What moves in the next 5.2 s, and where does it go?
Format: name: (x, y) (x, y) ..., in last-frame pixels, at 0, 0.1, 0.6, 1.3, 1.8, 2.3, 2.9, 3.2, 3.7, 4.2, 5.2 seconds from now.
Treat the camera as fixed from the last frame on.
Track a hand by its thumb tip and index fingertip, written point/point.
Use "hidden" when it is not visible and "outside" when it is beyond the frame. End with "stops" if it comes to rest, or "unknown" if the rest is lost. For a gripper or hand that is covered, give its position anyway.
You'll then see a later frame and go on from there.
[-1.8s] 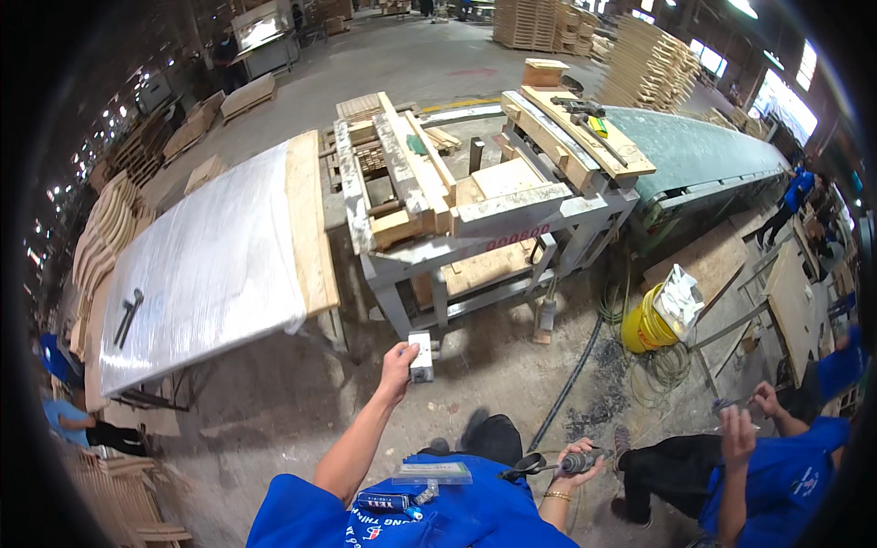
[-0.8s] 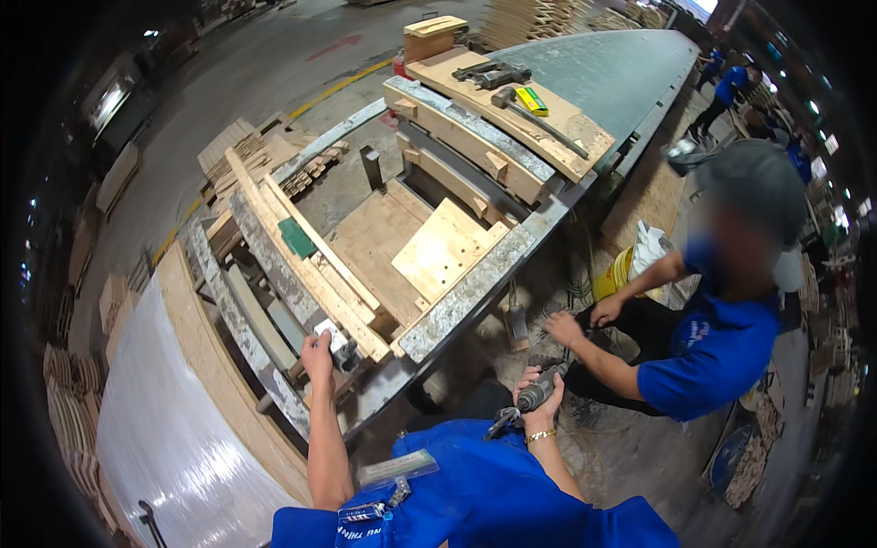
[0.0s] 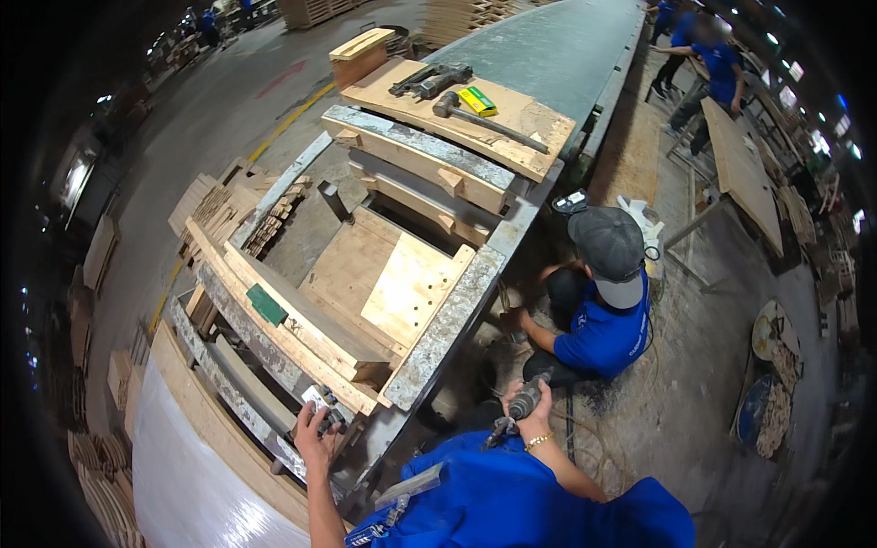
small silver pneumatic valve with black lever: (322, 407) (327, 406) (361, 380) (520, 139) (513, 146) (513, 146) (530, 154) (535, 154) (532, 153) (513, 175) (534, 153)
gray pneumatic screwdriver with air hose: (526, 400) (542, 409) (620, 414) (625, 446) (635, 409) (624, 409) (617, 410) (618, 416) (624, 419) (638, 429) (625, 416)
left hand: (339, 426)/(323, 409) (341, 422)/(330, 409) (377, 373)/(368, 368) (532, 142)/(520, 141) (528, 177)/(530, 190) (524, 177)/(516, 185) (522, 165)/(510, 144) (526, 168)/(521, 141) (525, 164)/(514, 144) (505, 183)/(499, 183) (527, 164)/(516, 141)
right hand: (543, 378)/(524, 380) (560, 388)/(542, 388) (641, 404)/(627, 394) (650, 428)/(642, 414) (656, 403)/(647, 393) (649, 403)/(640, 390) (640, 407)/(631, 392) (642, 415)/(633, 398) (647, 418)/(639, 400) (659, 423)/(650, 410) (651, 412)/(640, 396)

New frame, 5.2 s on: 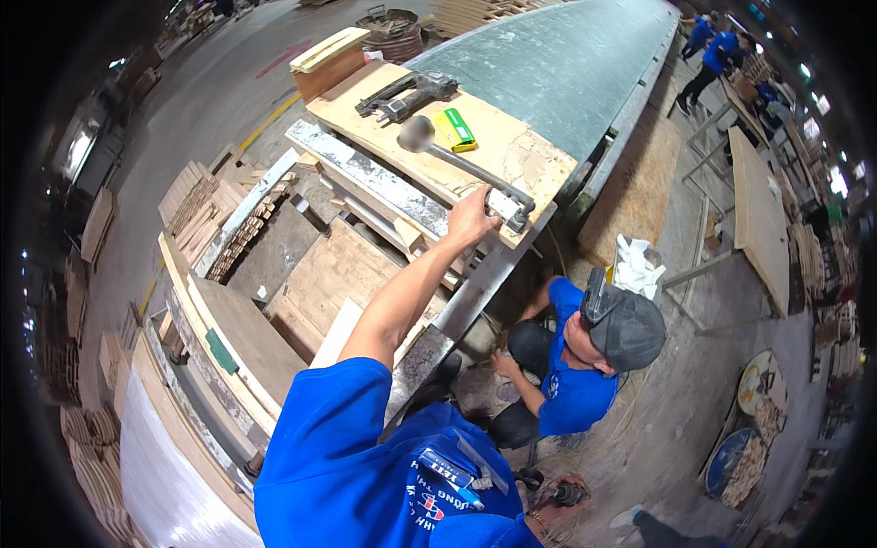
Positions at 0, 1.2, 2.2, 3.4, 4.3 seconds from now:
gray pneumatic screwdriver with air hose: (566, 493) (570, 488) hidden outside (699, 473)
left hand: (497, 218)/(489, 186) (538, 491)/(548, 476) (521, 474)/(521, 460) (456, 485)/(469, 480) (534, 385)/(546, 387)
right hand: (593, 495)/(586, 476) (597, 496)/(594, 487) (511, 414)/(505, 401) outside (701, 500)/(731, 444)

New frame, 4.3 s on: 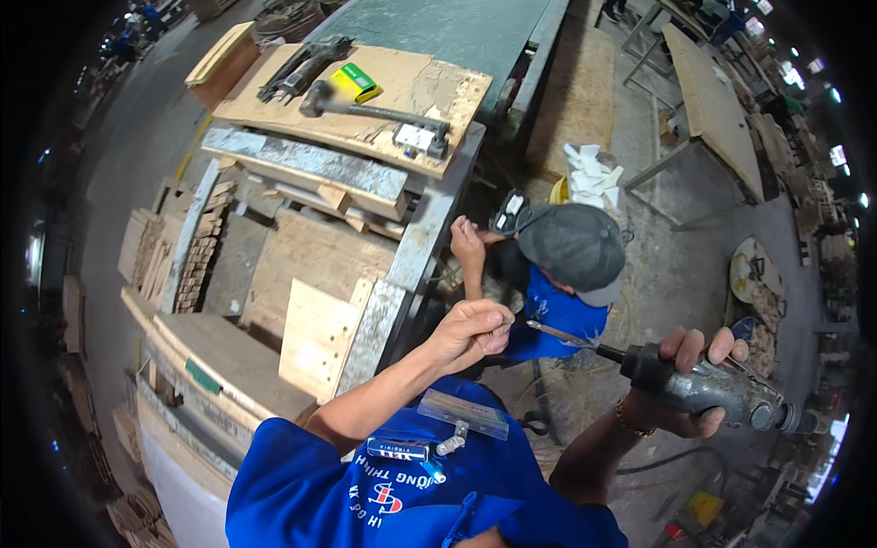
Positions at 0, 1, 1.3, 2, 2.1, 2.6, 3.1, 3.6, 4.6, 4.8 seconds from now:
gray pneumatic screwdriver with air hose: (706, 388) (462, 55) (463, 43) (446, 47) (441, 48) (446, 52) (440, 47) (444, 49) (436, 48) (436, 50)
left hand: (495, 317)/(509, 316) (427, 140)/(437, 138) (442, 141)/(446, 139) (418, 150)/(418, 145) (409, 160)/(405, 142) (411, 157)/(412, 139) (418, 156)/(420, 137) (413, 156)/(419, 137) stops
right hand: (715, 421)/(737, 348) (454, 55)/(471, 22) (450, 44)/(466, 19) (425, 59)/(443, 32) (418, 58)/(438, 33) (416, 69)/(436, 38) (416, 62)/(430, 38) (417, 62)/(436, 38) (412, 63)/(429, 41) (412, 65)/(429, 42)

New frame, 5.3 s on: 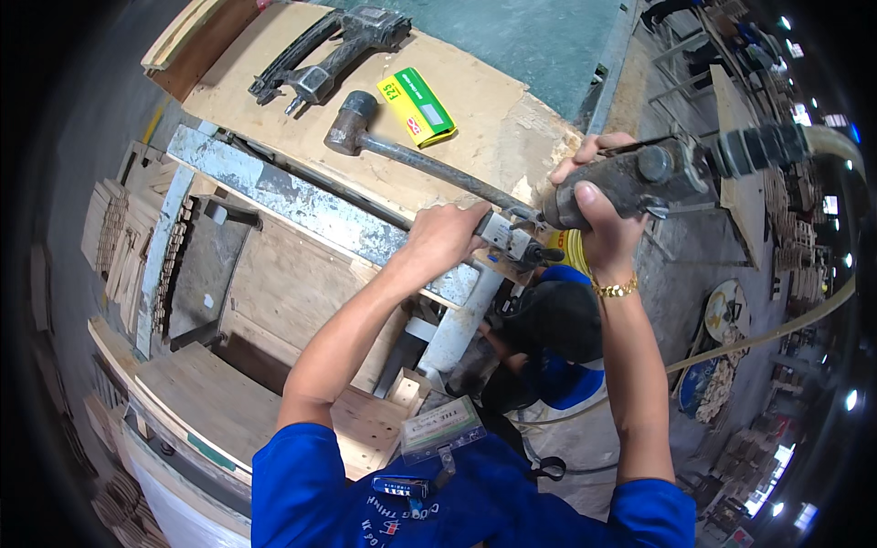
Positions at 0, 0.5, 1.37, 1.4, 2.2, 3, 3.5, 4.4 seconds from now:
gray pneumatic screwdriver with air hose: (630, 182) (666, 199) (682, 333) (683, 332) (692, 307) (646, 230) (636, 232) (641, 239)
left hand: (481, 241)/(487, 208) (454, 306)/(459, 293) (492, 284)/(500, 282) (493, 283)/(502, 284) (521, 247)/(538, 241) (456, 237)/(456, 225) (467, 263)/(468, 258) (475, 264)/(480, 260)
right hand: (576, 186)/(602, 142) (653, 180)/(655, 161) (673, 336)/(690, 268) (672, 336)/(690, 269) (681, 301)/(705, 244) (597, 228)/(627, 178) (579, 224)/(612, 183) (592, 232)/(636, 190)

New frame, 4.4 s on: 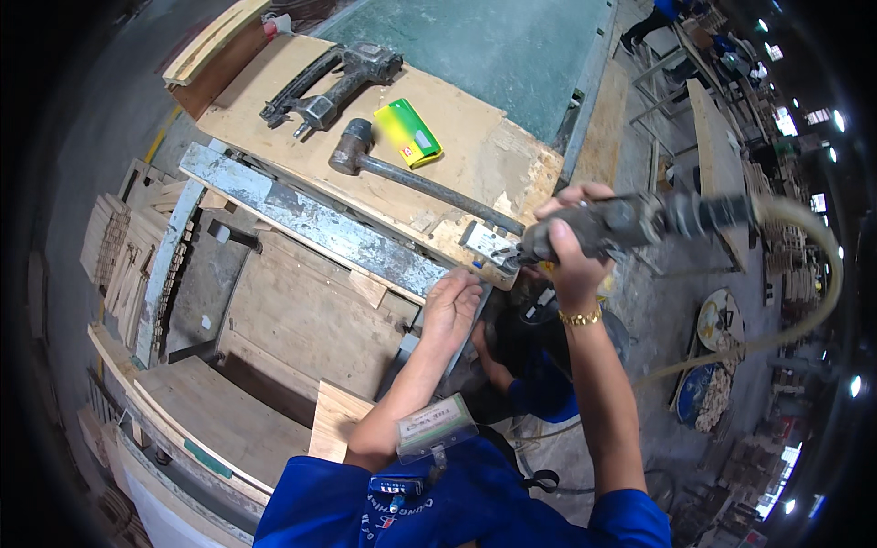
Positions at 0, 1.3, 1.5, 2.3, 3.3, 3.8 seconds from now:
gray pneumatic screwdriver with air hose: (599, 229) (619, 221) (617, 208) (591, 193) (588, 198) (565, 202)
left hand: (460, 273)/(464, 270) (493, 245)/(504, 247) (494, 248)/(505, 251) (496, 255)/(510, 252) (461, 265)/(460, 238) (459, 266)/(460, 240)
right hand: (554, 227)/(590, 188) (596, 212)/(618, 164) (593, 196)/(611, 151) (558, 200)/(581, 145) (531, 202)/(558, 167) (501, 220)/(527, 176)

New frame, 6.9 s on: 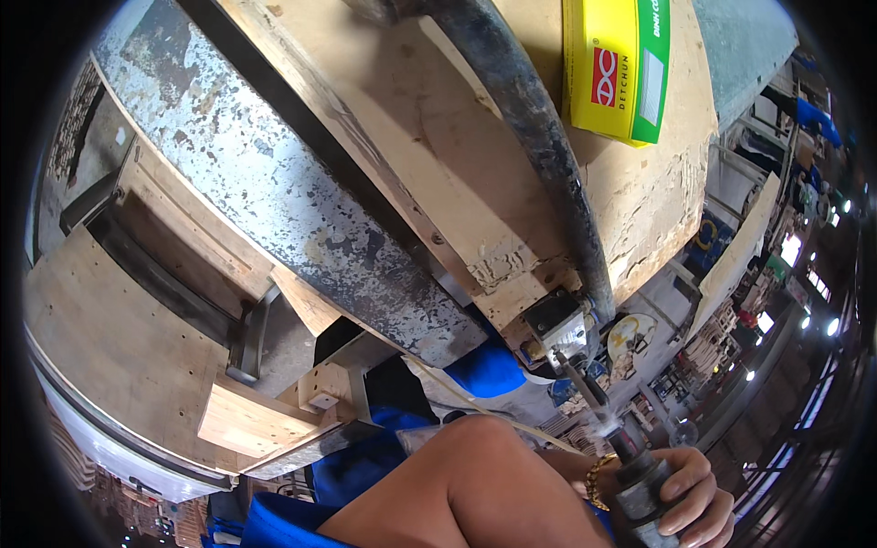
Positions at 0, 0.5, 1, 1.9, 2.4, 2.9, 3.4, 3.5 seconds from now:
gray pneumatic screwdriver with air hose: (641, 490) (639, 497) (687, 498) (526, 518) (445, 479) (437, 429) hidden hidden
right hand: outside/(705, 546) outside outside/(745, 490) (525, 522)/(543, 506) (451, 491)/(460, 482) (418, 469)/(422, 462) (401, 490)/(402, 488) (399, 491)/(400, 489)

